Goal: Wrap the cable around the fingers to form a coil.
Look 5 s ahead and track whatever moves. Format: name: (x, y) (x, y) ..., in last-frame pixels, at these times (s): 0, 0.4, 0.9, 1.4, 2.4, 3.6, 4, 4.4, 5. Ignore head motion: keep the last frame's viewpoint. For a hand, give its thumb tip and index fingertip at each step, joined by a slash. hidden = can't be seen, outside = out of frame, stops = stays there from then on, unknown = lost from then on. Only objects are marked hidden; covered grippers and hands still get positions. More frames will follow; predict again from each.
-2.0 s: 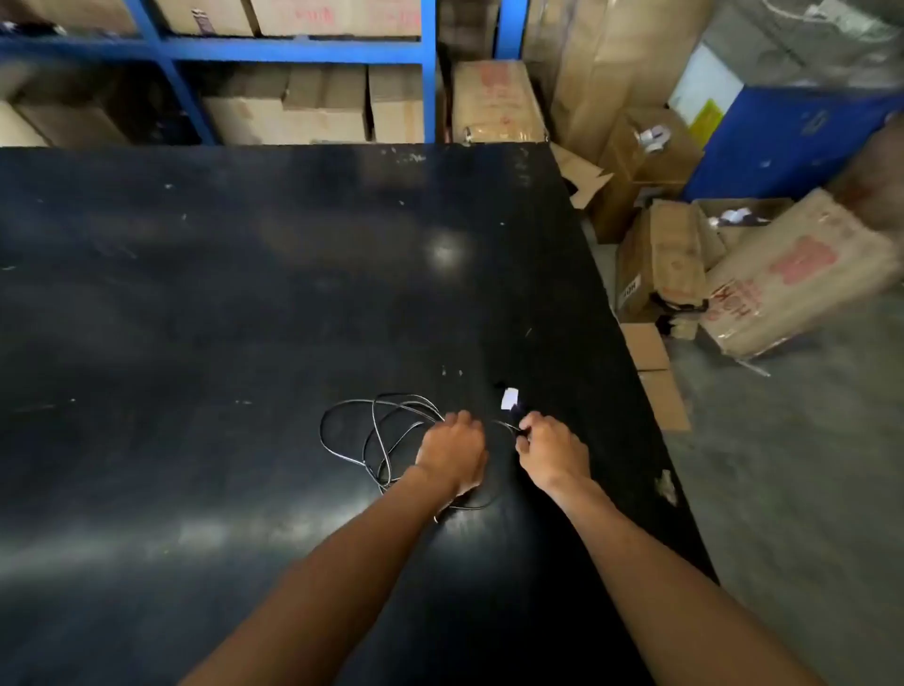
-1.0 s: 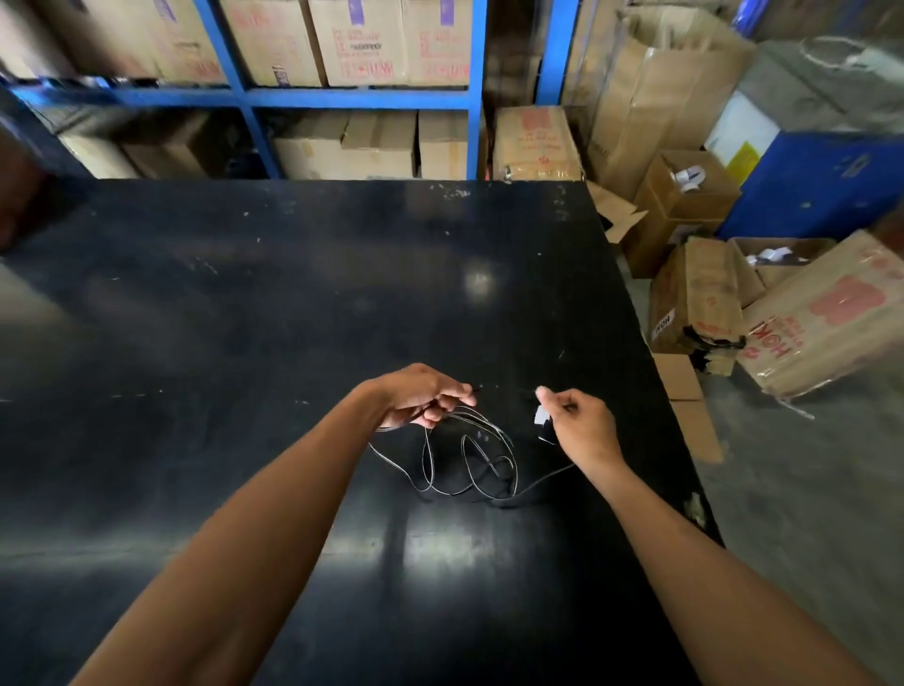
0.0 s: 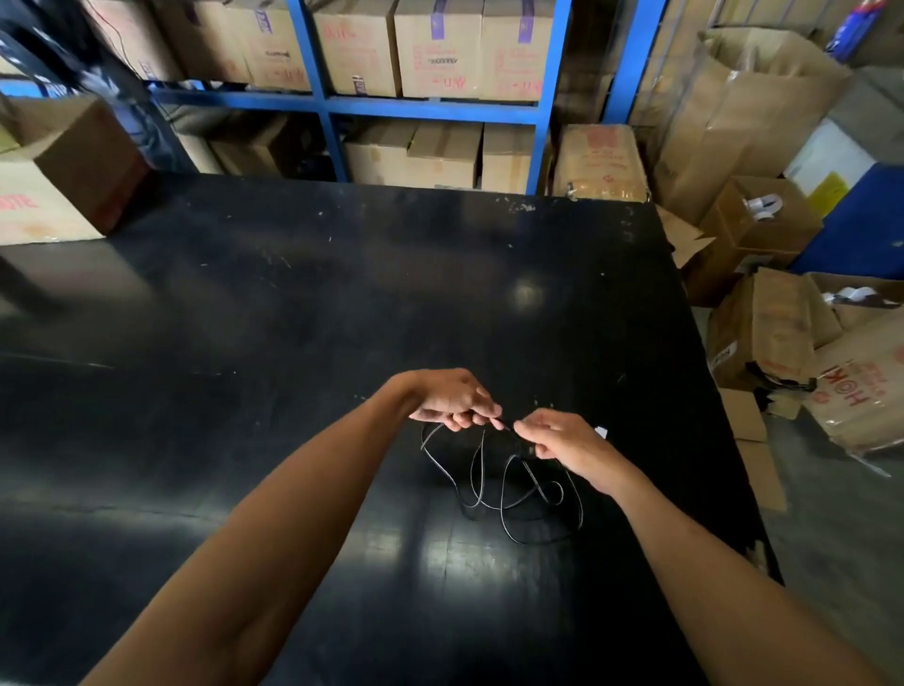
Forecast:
thin black cable: (501, 478) (516, 464) (530, 490) (523, 480) (522, 459) (512, 419) (524, 436) (537, 374) (504, 305)
left hand: (496, 411)/(496, 427) (524, 363)/(524, 391) (577, 377)/(617, 431) (461, 277)/(481, 213) (444, 214)/(476, 166) (424, 150)/(461, 98) (411, 213)/(432, 193) (512, 338)/(558, 310) (430, 140)/(458, 95)
right hand: (516, 422)/(519, 440) (541, 379)/(540, 376) (559, 348)/(554, 348) (542, 419)/(550, 443) (516, 363)/(505, 382) (499, 370)/(511, 418) (593, 285)/(587, 325) (628, 118)/(615, 149) (534, 344)/(533, 382)

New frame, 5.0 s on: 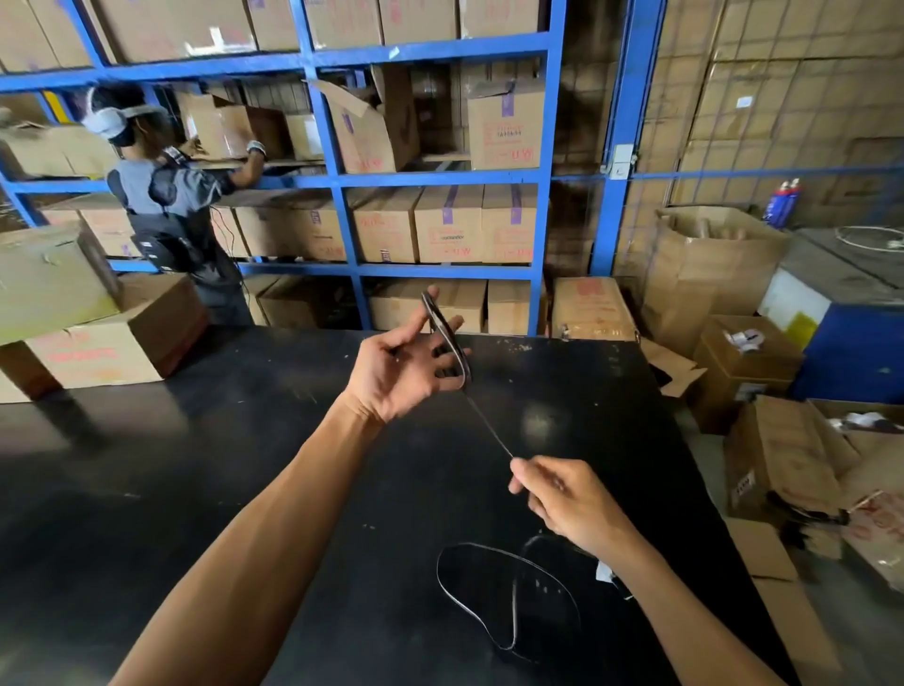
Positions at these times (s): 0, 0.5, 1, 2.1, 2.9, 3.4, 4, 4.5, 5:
thin black cable: (487, 431) (513, 416) (498, 364) (518, 473) (453, 380) (524, 462) (463, 359) (496, 452) (525, 459)
left hand: (430, 318)/(448, 290) (489, 430)/(515, 399) (474, 349)/(517, 298) (509, 482)/(546, 453) (441, 366)/(464, 329) (510, 465)/(553, 432) (445, 342)/(466, 304) (486, 454)/(521, 428) (516, 454)/(557, 420)
right hand: (515, 464)/(516, 498) (562, 354)/(560, 363) (520, 443)/(511, 443) (563, 266)/(554, 299) (541, 447)/(549, 474) (558, 300)/(554, 307) (520, 464)/(508, 480) (547, 376)/(541, 376) (549, 377)/(546, 373)

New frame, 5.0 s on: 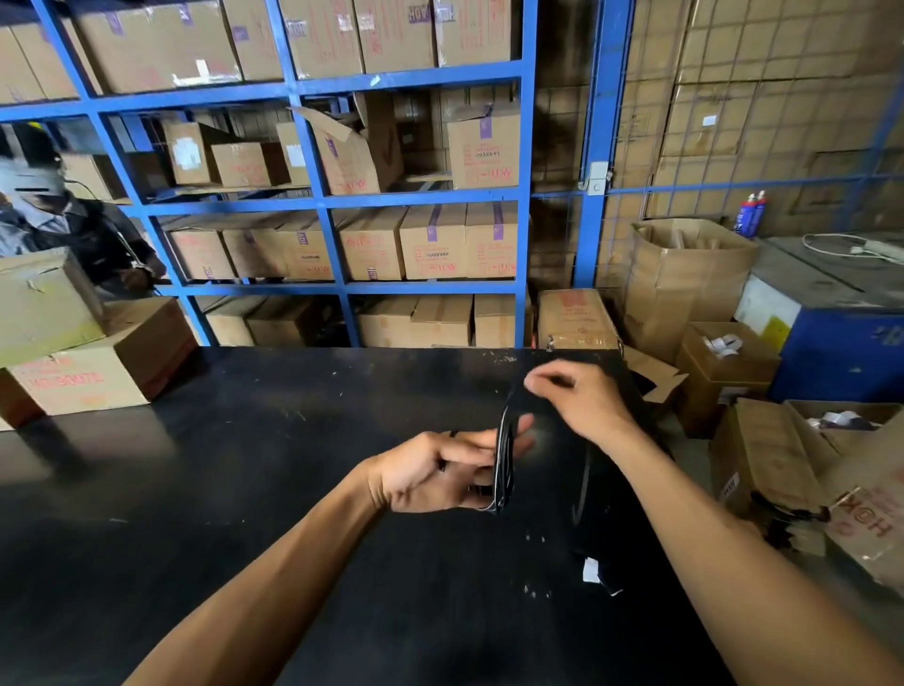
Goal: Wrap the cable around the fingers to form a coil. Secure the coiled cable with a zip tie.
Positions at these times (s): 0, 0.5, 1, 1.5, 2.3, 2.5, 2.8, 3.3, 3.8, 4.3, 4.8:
thin black cable: (503, 461) (449, 378) (467, 448) (439, 380) (490, 478) (513, 467) (493, 386) (485, 398) (486, 413) (496, 442) (508, 471)
left hand: (493, 455)/(530, 422) (435, 352)/(449, 331) (463, 443)/(492, 426) (422, 355)/(436, 336) (487, 463)/(520, 443) (504, 444)/(543, 417) (475, 366)/(504, 342) (466, 373)/(493, 363) (469, 390)/(493, 379) (479, 411)/(491, 434) (508, 439)/(503, 466)
right hand: (525, 382)/(522, 379) (497, 467)/(490, 472) (503, 387)/(491, 392) (515, 446)/(509, 459) (527, 329)/(521, 319) (530, 352)/(527, 350) (519, 430)/(510, 430) (514, 450)/(516, 445) (512, 445)/(514, 437) (538, 449)/(527, 445) (531, 461)/(512, 417)

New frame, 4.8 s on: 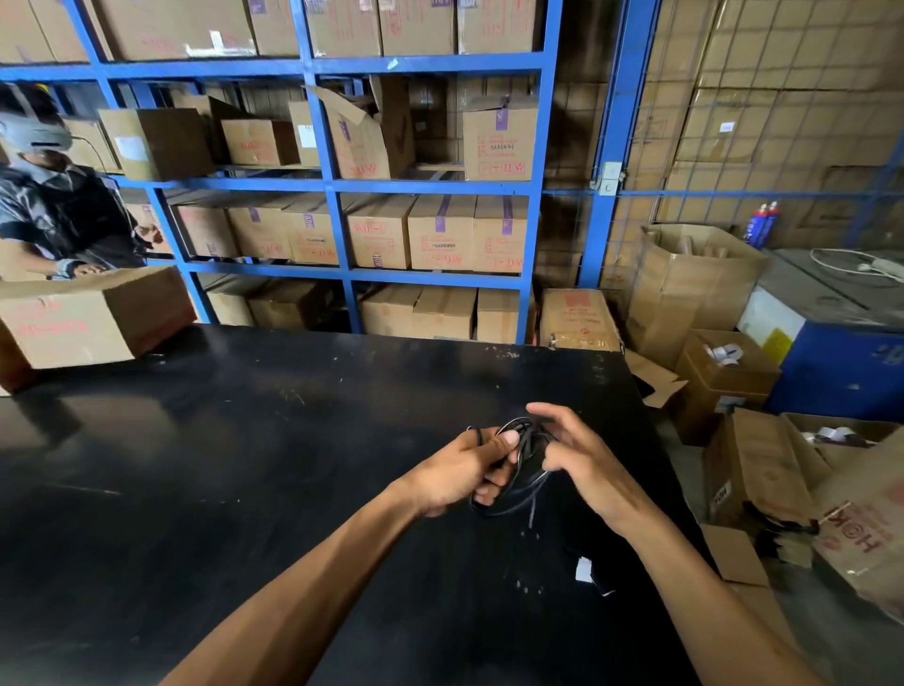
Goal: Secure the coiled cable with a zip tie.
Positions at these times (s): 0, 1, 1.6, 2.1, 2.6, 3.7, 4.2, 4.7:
thin black cable: (514, 467) (519, 464) (506, 470) (506, 468) (514, 485) (539, 539) (552, 549) (523, 557)
left hand: (515, 434)/(509, 461) (518, 425)/(506, 454) (515, 446)/(486, 479) (497, 407)/(494, 458) (495, 403)/(512, 428) (526, 488)/(539, 499) (539, 517)/(552, 526) (512, 526)/(523, 539)
right hand: (538, 458)/(521, 413) (552, 459)/(526, 437) (532, 442)/(514, 451) (530, 418)/(514, 454) (549, 420)/(538, 468) (545, 480)/(533, 484) (563, 507)/(551, 505) (611, 554)/(597, 545)

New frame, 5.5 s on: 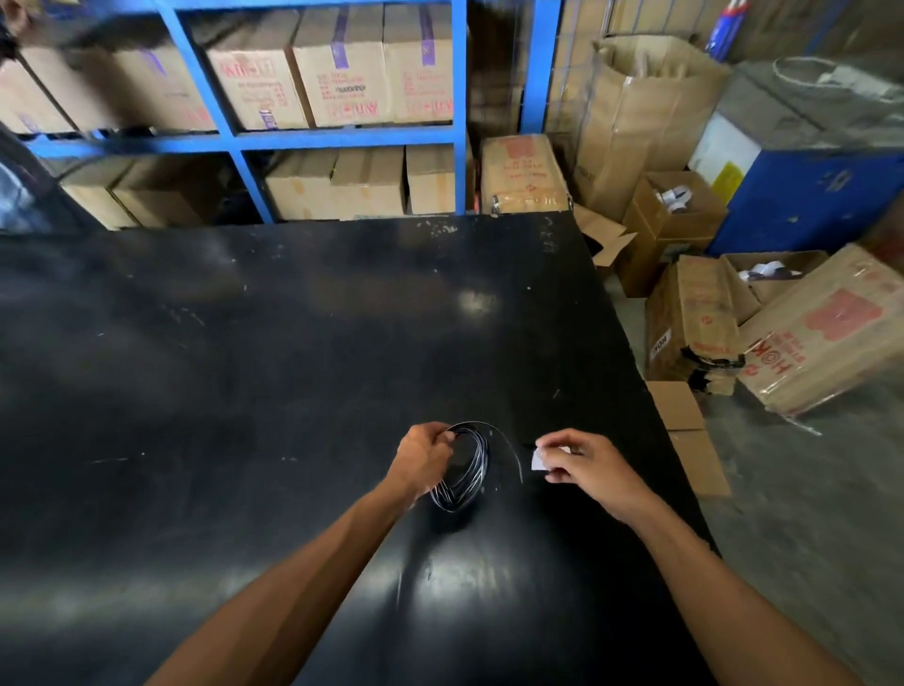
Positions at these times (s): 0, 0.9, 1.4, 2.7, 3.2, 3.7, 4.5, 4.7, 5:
thin black cable: (460, 467) (484, 492) (483, 492) (456, 479) (471, 484) (481, 498) (451, 503) (446, 502) (457, 500)
black tie strip with white backing: (559, 453) (486, 458) (486, 434) (464, 438) hidden hidden hidden hidden hidden
left hand: (446, 437)/(458, 449) (470, 442)/(496, 459) (471, 441)/(489, 462) (442, 426)/(460, 438) (463, 438)/(476, 463) (480, 461)/(495, 438) (452, 437)/(474, 438) (452, 435)/(471, 440) (466, 437)/(483, 455)
right hand: (539, 456)/(535, 446) (485, 454)/(490, 448) (495, 444)/(492, 412) (486, 453)/(488, 451) (525, 420)/(519, 400) (507, 448)/(499, 456) (475, 458)/(466, 456) (467, 476)/(463, 461) (492, 448)/(483, 455)

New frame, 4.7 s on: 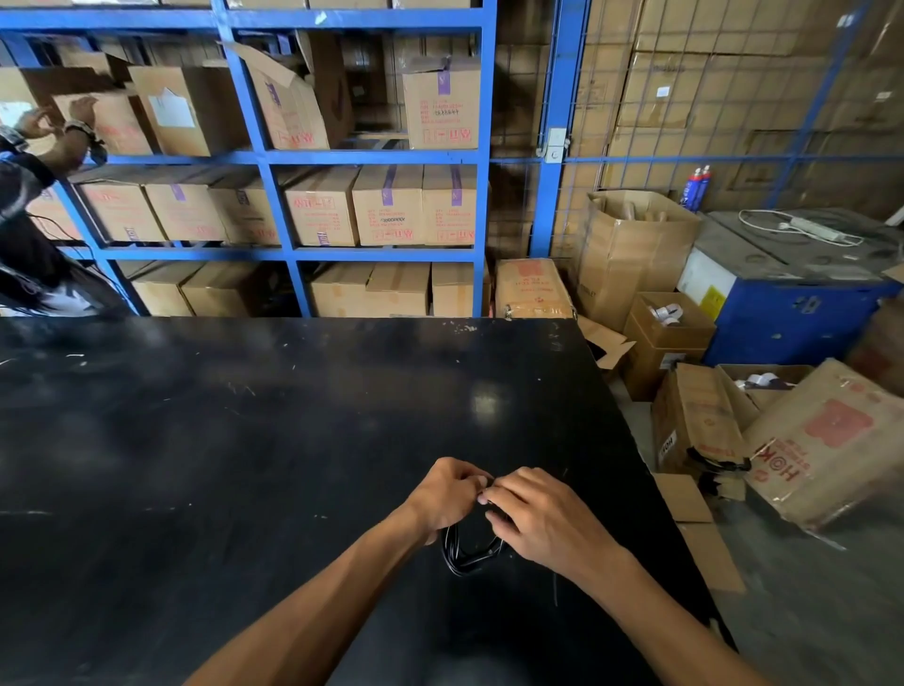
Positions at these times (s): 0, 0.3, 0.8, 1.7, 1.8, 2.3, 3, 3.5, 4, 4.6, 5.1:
thin black cable: (473, 535) (483, 531) (482, 478) (505, 473) (505, 469) (504, 499) (494, 536) (505, 554) (492, 547) (500, 541) (487, 548)
black tie strip with white backing: hidden hidden (459, 455) (475, 477) (473, 481) (490, 528) (507, 569) (508, 585) (491, 579) (492, 576) (478, 578)
black tie strip with white backing: (550, 531) (550, 531) (550, 531) (550, 531) (550, 531) (550, 531) (550, 531) (550, 531) (532, 517) (507, 498) (502, 506)
left hand: (479, 479)/(494, 485) (491, 478)/(505, 494) (461, 449)/(471, 434) (482, 436)/(495, 447) (477, 438)/(490, 451) (499, 467)/(505, 453) (488, 490)/(497, 513) (499, 526)/(504, 535) (480, 520)/(486, 529) (497, 511)/(498, 521) (489, 499)/(486, 513)
right hand: (492, 509)/(489, 497) (512, 488)/(506, 491) (533, 455)/(522, 442) (517, 443)/(511, 420) (526, 431)/(524, 418) (517, 453)/(511, 439) (531, 549)/(510, 510) (515, 515)/(507, 509) (534, 501)/(537, 493) (510, 500)/(504, 488) (505, 521)/(491, 506)

